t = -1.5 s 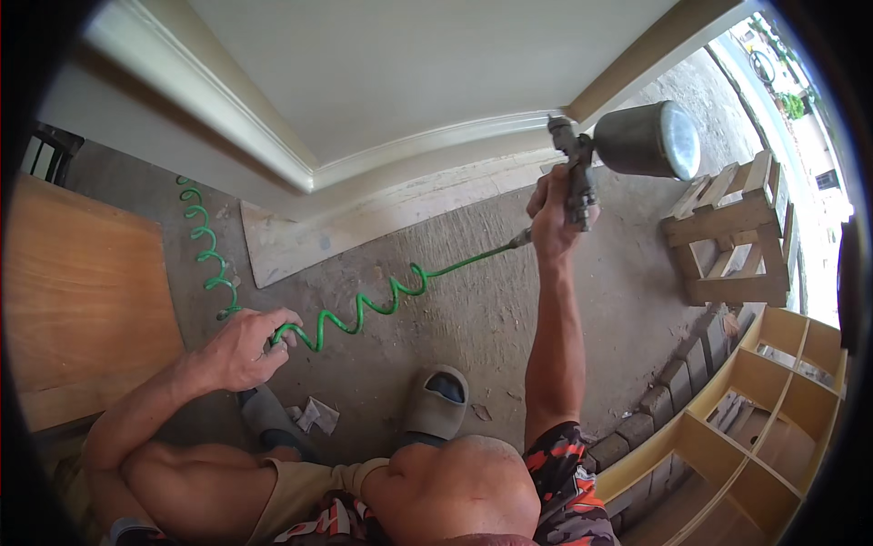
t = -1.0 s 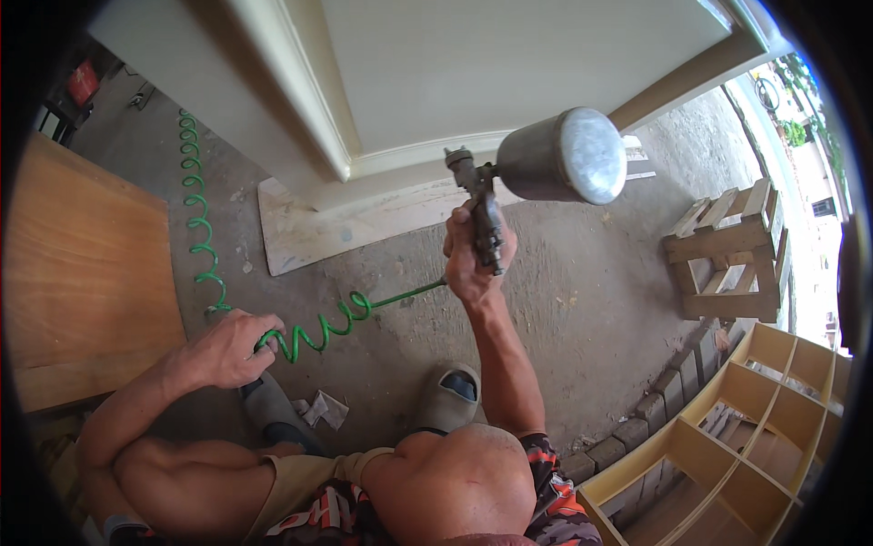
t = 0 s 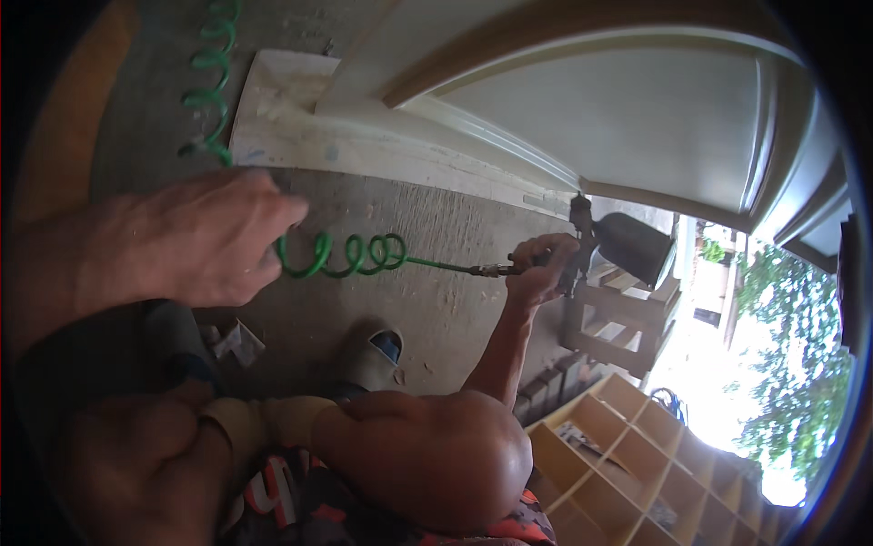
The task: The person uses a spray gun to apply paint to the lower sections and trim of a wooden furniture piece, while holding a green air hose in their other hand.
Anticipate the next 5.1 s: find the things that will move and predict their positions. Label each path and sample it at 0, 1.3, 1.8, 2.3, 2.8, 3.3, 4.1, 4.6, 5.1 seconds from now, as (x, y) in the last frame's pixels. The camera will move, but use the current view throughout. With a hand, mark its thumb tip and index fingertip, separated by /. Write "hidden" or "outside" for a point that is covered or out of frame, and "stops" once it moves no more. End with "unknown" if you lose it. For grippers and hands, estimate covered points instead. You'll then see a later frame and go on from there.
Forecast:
metal spray gun with paint cup: (597, 243) (613, 273) (589, 301) (560, 294) (522, 296) (508, 288) (517, 271) (513, 270) (513, 264)
green coiled air hose: (293, 268) (241, 178) (196, 173) (225, 173) (226, 165) (227, 142) (226, 168) (222, 174) (220, 176)
left hand: (265, 257)/(281, 223) (298, 256)/(300, 257) (237, 265)/(259, 234) (266, 229)/(268, 214) (265, 219)/(266, 212) (260, 218)/(262, 209) (256, 239)/(258, 229) (258, 225)/(266, 211) (253, 222)/(255, 217)
right hand: (578, 244)/(544, 248) (617, 260)/(587, 246) (593, 291)/(561, 276) (553, 293)/(532, 279) (487, 299)/(483, 287) (460, 291)/(459, 277) (463, 279)/(472, 265) (480, 281)/(466, 270) (481, 275)/(464, 263)

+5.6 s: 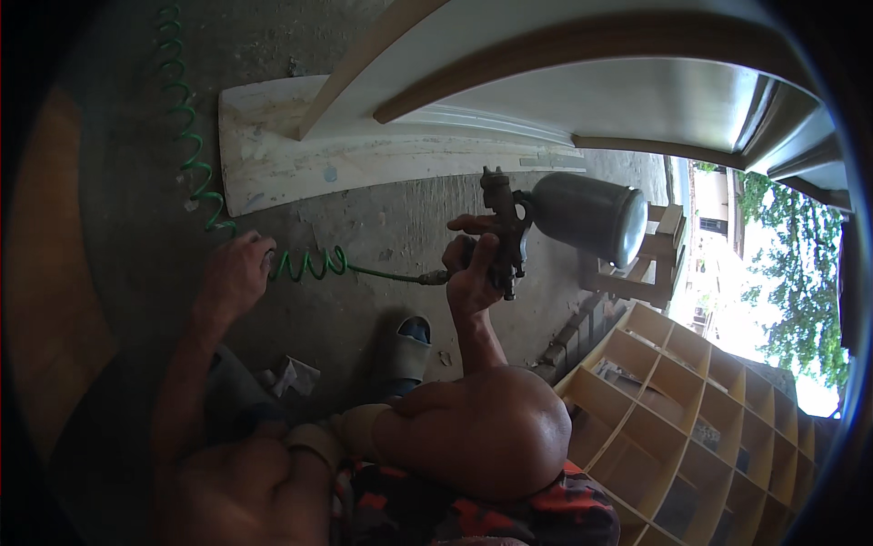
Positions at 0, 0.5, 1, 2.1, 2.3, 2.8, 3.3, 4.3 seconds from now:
metal spray gun with paint cup: (535, 218) (520, 181) (534, 178) (455, 253) (420, 251) (356, 278) (317, 285) (300, 261)
green coiled air hose: (221, 225) (211, 215) (223, 217) (240, 154) stops
left hand: (266, 257)/(269, 239) (253, 260)/(259, 245) (271, 270)/(275, 250) (388, 247)/(393, 231) (346, 261)/(355, 250) (275, 290)/(280, 277) (217, 309)/(220, 294) (206, 287)/(210, 272)
right hand: (491, 233)/(475, 226) (462, 200)/(459, 198) (487, 195)/(490, 203) (418, 305)/(419, 293) (392, 312)/(394, 301) (327, 329)/(322, 315) (306, 320)/(293, 317) (273, 322)/(274, 307)

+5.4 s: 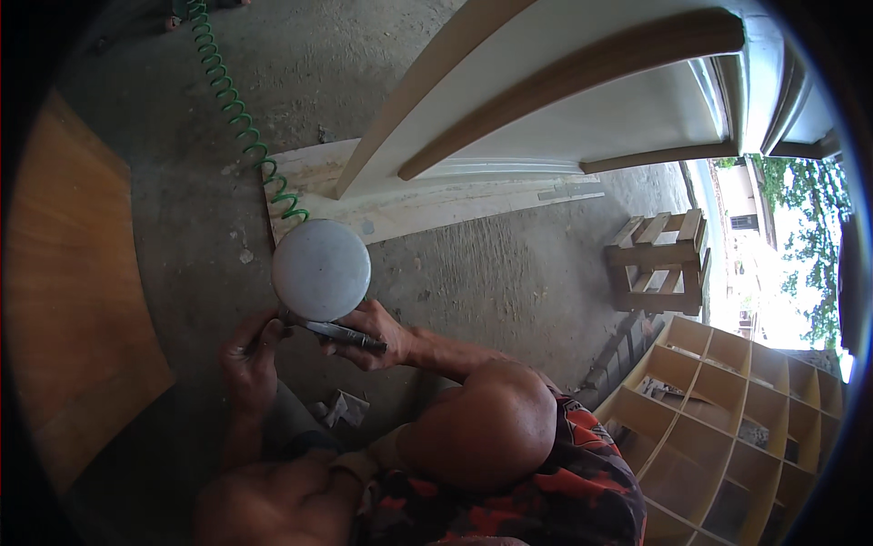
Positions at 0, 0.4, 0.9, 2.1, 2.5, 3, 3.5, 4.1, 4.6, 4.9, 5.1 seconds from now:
metal spray gun with paint cup: (322, 300) (325, 295) (315, 295) (795, 250) (800, 227) (786, 223) (786, 223) (780, 214) (773, 216) (778, 215) (781, 215)
green coiled air hose: (256, 147) (256, 147) (256, 147) (304, 239) (328, 231) (349, 223) (357, 229) (377, 247) (411, 258) (441, 291) (446, 293)
left hand: (275, 322)/(279, 312) (273, 320)/(278, 308) (269, 314)/(279, 302) (438, 391)/(399, 337) (484, 396)/(423, 343) (507, 390)/(468, 332) (508, 388)/(479, 337) (520, 385)/(514, 326) (542, 386)/(570, 315) (550, 392)/(579, 324) (549, 395)/(572, 329)
right hand: (328, 353)/(315, 325) (331, 347)/(321, 334) (331, 348)/(320, 327) (784, 257)/(761, 243) (786, 225)/(763, 227) (771, 212)/(754, 219) (771, 221)/(752, 229) (771, 205)/(756, 212) (771, 205)/(759, 196) (767, 200)/(757, 206) (774, 206)/(763, 212)

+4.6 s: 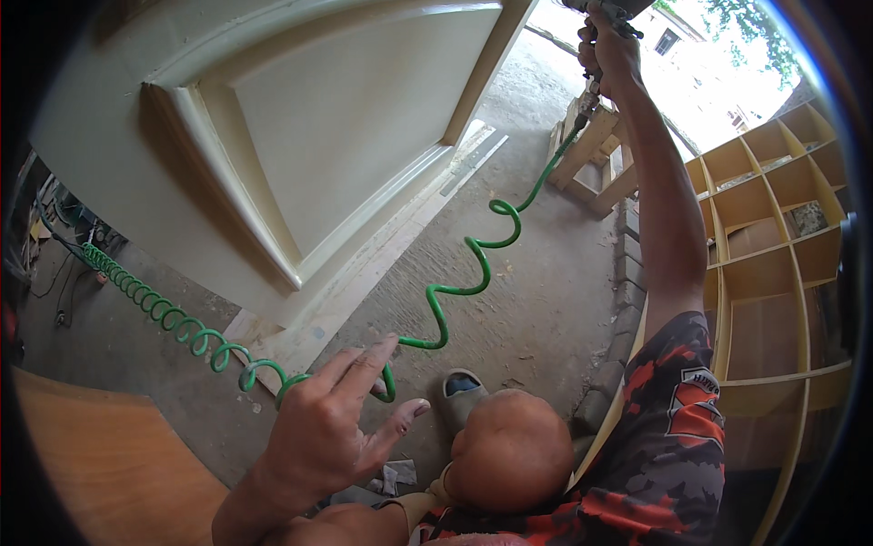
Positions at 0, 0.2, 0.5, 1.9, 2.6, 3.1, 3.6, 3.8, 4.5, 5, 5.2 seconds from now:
metal spray gun with paint cup: (610, 10) (618, 3) outside outside outside outside outside outside hidden outside outside
green coiled air hose: (273, 374) (297, 381) (297, 381) (246, 417) (219, 444) (222, 442) (225, 438) (222, 441) (202, 464) (214, 447) (225, 443)
left hand: (414, 410)/(391, 340) (420, 413)/(400, 343) (424, 415)/(404, 349) (354, 438)/(336, 415) (305, 464)/(284, 453) (315, 468)/(295, 452) (318, 468)/(297, 446) (312, 470)/(292, 448) (278, 485)/(260, 471) (308, 486)/(288, 459) (331, 488)/(311, 452)
right hand: (596, 2)/(578, 9) (594, 3)/(593, 19) (603, 0)/(601, 18) outside/(513, 29) outside/(342, 106) outside/(529, 17) outside/(546, 15) outside/(505, 34) (29, 307)/(133, 269) outside/(518, 63) outside/(563, 38)

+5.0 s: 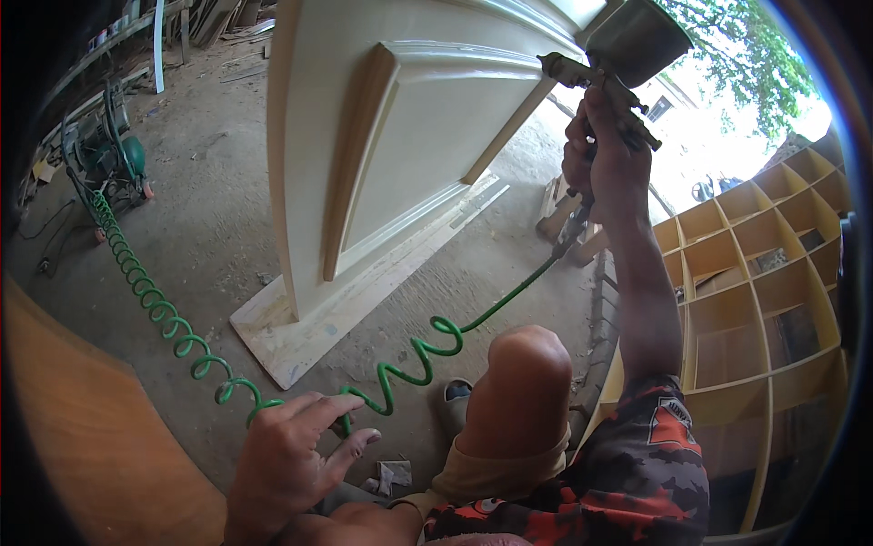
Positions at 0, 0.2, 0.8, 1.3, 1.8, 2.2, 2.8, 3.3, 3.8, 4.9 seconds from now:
metal spray gun with paint cup: (611, 71) (622, 78) (630, 102) (605, 143) (625, 112) (623, 113) (614, 112) (609, 113) (614, 124) (618, 130)
green coiled air hose: (256, 400) (285, 388) (449, 349) (485, 326) (493, 324) (492, 330) (494, 317) (490, 331) (484, 330) (488, 323)
left hand: (370, 437)/(355, 407) (401, 433)/(391, 392) (436, 408)/(437, 372) (486, 391)/(483, 366) (498, 380)/(497, 361) (494, 380)/(497, 364) (504, 370)/(500, 365) (496, 380)/(494, 373) (483, 386)/(484, 375) (487, 367)/(487, 362)
right hand: (589, 91)/(584, 133) (604, 89)/(599, 118) (613, 82)/(613, 102) (615, 83)/(603, 83) (613, 91)/(604, 99) (613, 99)/(606, 116) (602, 95)/(593, 105) (601, 110)/(593, 126) (601, 124)/(595, 137) (605, 130)/(599, 145)

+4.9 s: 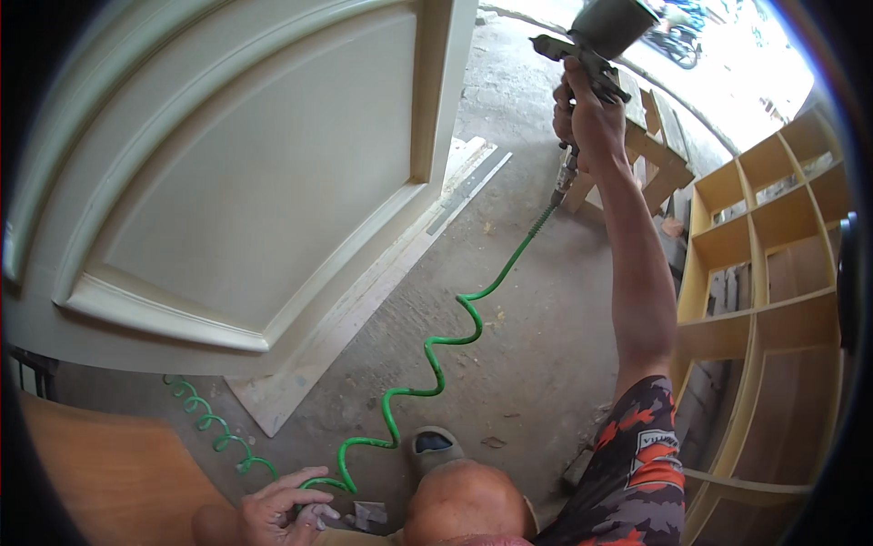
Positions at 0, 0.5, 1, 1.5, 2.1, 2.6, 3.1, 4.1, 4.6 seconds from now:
metal spray gun with paint cup: (592, 52) outside outside outside outside outside outside outside outside
green coiled air hose: (348, 445) (343, 444) (330, 435) (328, 446) (336, 448) (336, 456) (335, 454) (320, 479) (279, 493)
left hand: (315, 506)/(327, 496) (301, 509)/(313, 500) (289, 512)/(300, 500) (284, 513)/(298, 504) (290, 517)/(303, 507) (292, 518)/(304, 509) (293, 521)/(303, 510) (282, 529)/(295, 519) (247, 533)/(259, 525)
right hand: (567, 59)/(565, 88) outside/(597, 4) outside outside outside/(603, 4) outside/(594, 31) (601, 4)/(602, 33) (582, 15)/(583, 56) (505, 34)/(509, 102)

